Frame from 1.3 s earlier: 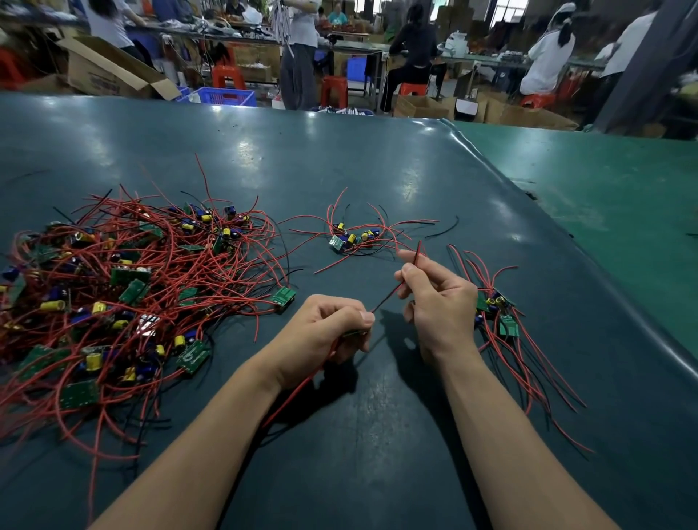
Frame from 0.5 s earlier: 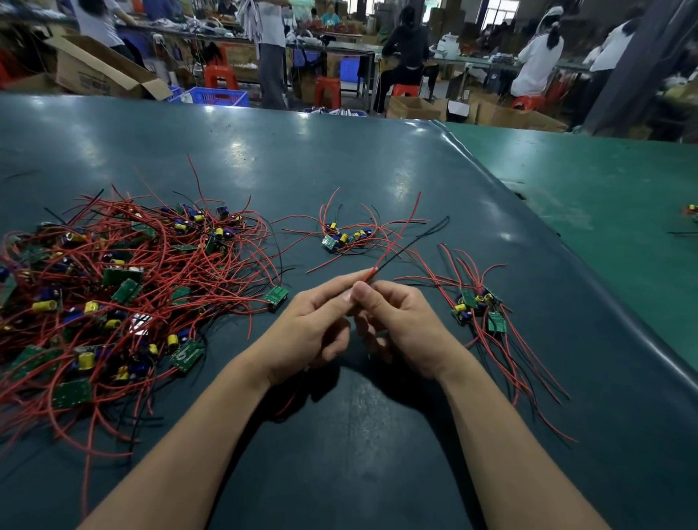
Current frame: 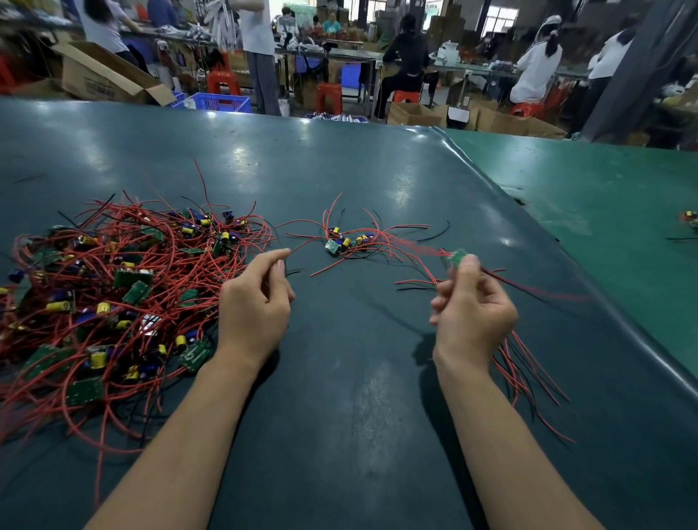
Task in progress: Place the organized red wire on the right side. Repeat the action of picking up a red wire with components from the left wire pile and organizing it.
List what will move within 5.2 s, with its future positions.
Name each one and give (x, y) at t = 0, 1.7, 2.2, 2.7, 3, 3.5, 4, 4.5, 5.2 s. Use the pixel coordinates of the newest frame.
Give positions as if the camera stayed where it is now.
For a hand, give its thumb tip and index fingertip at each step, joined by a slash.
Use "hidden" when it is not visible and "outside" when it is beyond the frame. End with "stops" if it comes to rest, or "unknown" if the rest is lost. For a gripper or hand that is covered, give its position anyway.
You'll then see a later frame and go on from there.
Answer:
green circuit board with red wires: (456, 259) (473, 301) stops
green circuit board with red wires: hidden hidden hidden (267, 192) (326, 288) (330, 277) stops
right hand: (468, 256)/(449, 277) (240, 215)/(230, 205) (141, 292)/(135, 273) (263, 192)/(274, 176) (329, 290)/(332, 273) (343, 270)/(344, 273) (349, 272)/(344, 274) (352, 274)/(344, 276) (353, 274)/(340, 286)

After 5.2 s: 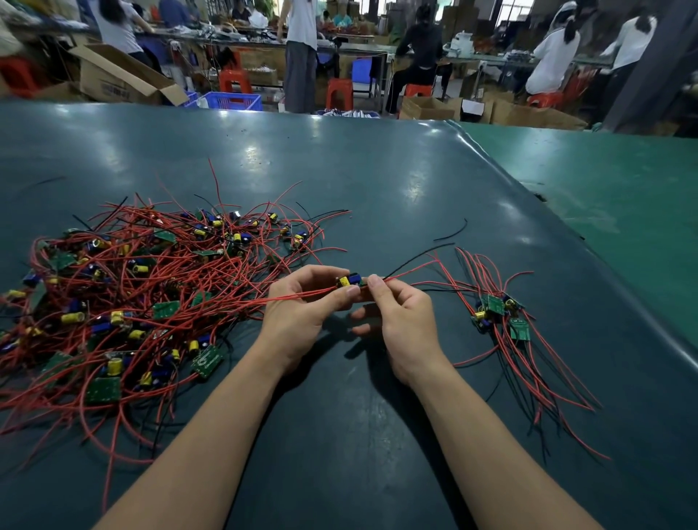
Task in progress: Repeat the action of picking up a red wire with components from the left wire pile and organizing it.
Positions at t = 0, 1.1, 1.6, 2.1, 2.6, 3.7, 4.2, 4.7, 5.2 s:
green circuit board with red wires: (350, 281) (354, 284) (349, 280) (351, 280) (304, 257) (356, 284) (332, 270) (357, 280) (485, 284)
left hand: (354, 293)/(348, 276) (358, 294)/(353, 284) (355, 290)/(350, 280) (351, 287)/(348, 280) (312, 264)/(299, 250) (352, 284)/(353, 267) (343, 273)/(341, 247) (342, 268)/(358, 281) (329, 258)/(350, 274)
right hand: (369, 277)/(355, 290) (423, 272)/(430, 261) (436, 259)/(431, 257) (429, 260)/(417, 272) (422, 256)/(408, 267) (448, 252)/(431, 258) (353, 280)/(340, 288) (343, 288)/(346, 301) (477, 268)/(454, 284)

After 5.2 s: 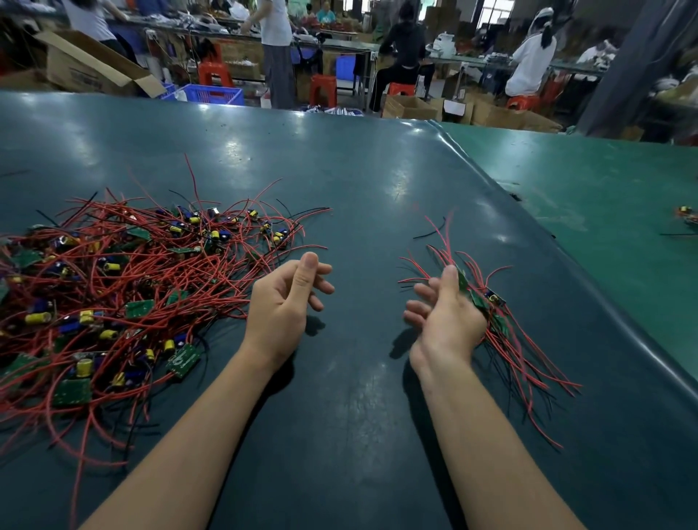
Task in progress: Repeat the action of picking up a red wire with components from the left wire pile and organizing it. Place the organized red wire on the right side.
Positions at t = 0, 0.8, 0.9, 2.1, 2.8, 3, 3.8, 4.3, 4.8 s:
green circuit board with red wires: (461, 281) (476, 299) stops
green circuit board with red wires: hidden (279, 296) (275, 269) (331, 273) (342, 278) (343, 281) (328, 272) (337, 280) (278, 255)
left hand: (309, 255)/(330, 272) (288, 295)/(266, 287) (283, 276)/(270, 263) (330, 281)/(336, 260) (344, 295)/(338, 278) (345, 296)/(339, 280) (331, 284)/(323, 272) (340, 291)/(332, 283) (289, 257)/(271, 256)
right hand: (454, 265)/(432, 282) (402, 254)/(375, 279) (371, 261)/(358, 278) (341, 283)/(343, 267) (352, 273)/(343, 268) (363, 269)/(350, 270) (456, 260)/(438, 270) (365, 268)/(352, 280) (430, 267)/(416, 270)

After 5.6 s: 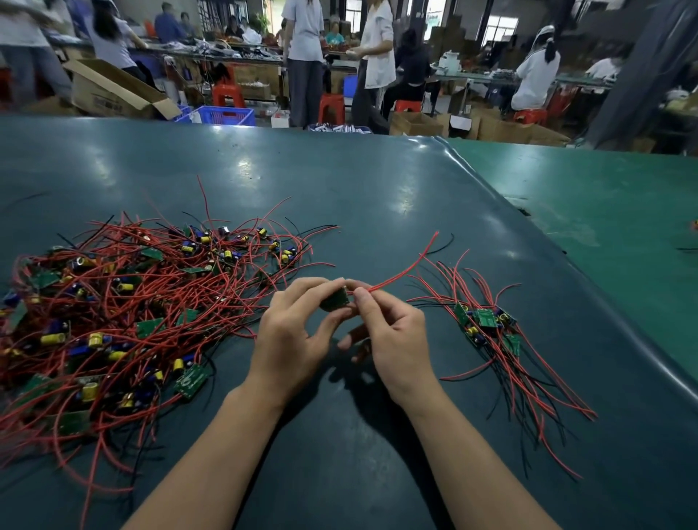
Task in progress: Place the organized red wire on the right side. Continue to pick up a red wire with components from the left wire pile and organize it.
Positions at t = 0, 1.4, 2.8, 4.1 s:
green circuit board with red wires: (335, 299) (336, 303) (423, 265) (490, 312)
green circuit board with red wires: (149, 326) (149, 326) (149, 326) (344, 294)
left hand: (343, 309)/(339, 280) (343, 306)/(341, 291) (280, 287)/(269, 250) (335, 299)/(342, 280)
right hand: (355, 292)/(341, 287) (362, 288)/(355, 296) (421, 272)/(411, 287) (355, 290)/(340, 288)

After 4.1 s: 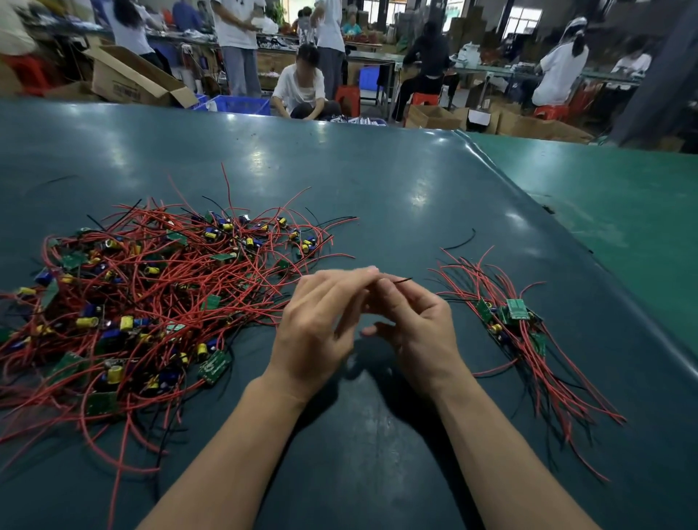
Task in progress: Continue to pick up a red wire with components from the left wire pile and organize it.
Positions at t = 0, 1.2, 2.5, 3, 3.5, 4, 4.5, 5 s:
green circuit board with red wires: (369, 284) (371, 278) (384, 294) (378, 291) (379, 290) (376, 289) (364, 274) (328, 274)
left hand: (360, 289)/(368, 270) (373, 290)/(374, 276) (383, 300)/(384, 293) (375, 296)/(380, 291) (375, 295)/(381, 289) (373, 292)/(377, 286) (362, 282)/(362, 269) (325, 252)/(341, 265)
right hand: (381, 281)/(366, 278) (384, 285)/(381, 281) (401, 275)/(390, 285) (445, 268)/(428, 276) (463, 269)/(452, 285) (478, 268)/(462, 278) (401, 270)/(384, 275) (422, 262)/(394, 278)

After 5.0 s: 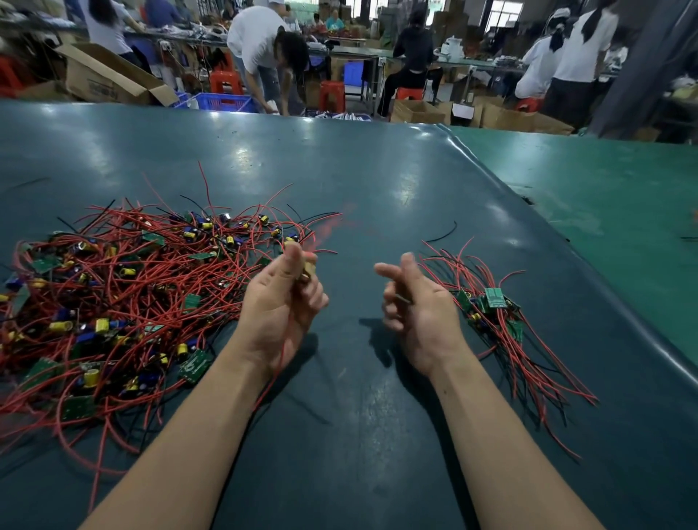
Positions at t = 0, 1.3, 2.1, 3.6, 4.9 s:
green circuit board with red wires: (306, 270) (336, 335) (345, 337) (320, 288) hidden
left hand: (299, 247)/(317, 260) (360, 321)/(347, 324) (371, 316)/(356, 339) (270, 252)/(283, 261) (292, 254)/(311, 258)
right hand: (399, 255)/(373, 272) (367, 268)/(365, 288) (386, 269)/(381, 258) (322, 320)/(325, 332) (471, 276)/(456, 291)

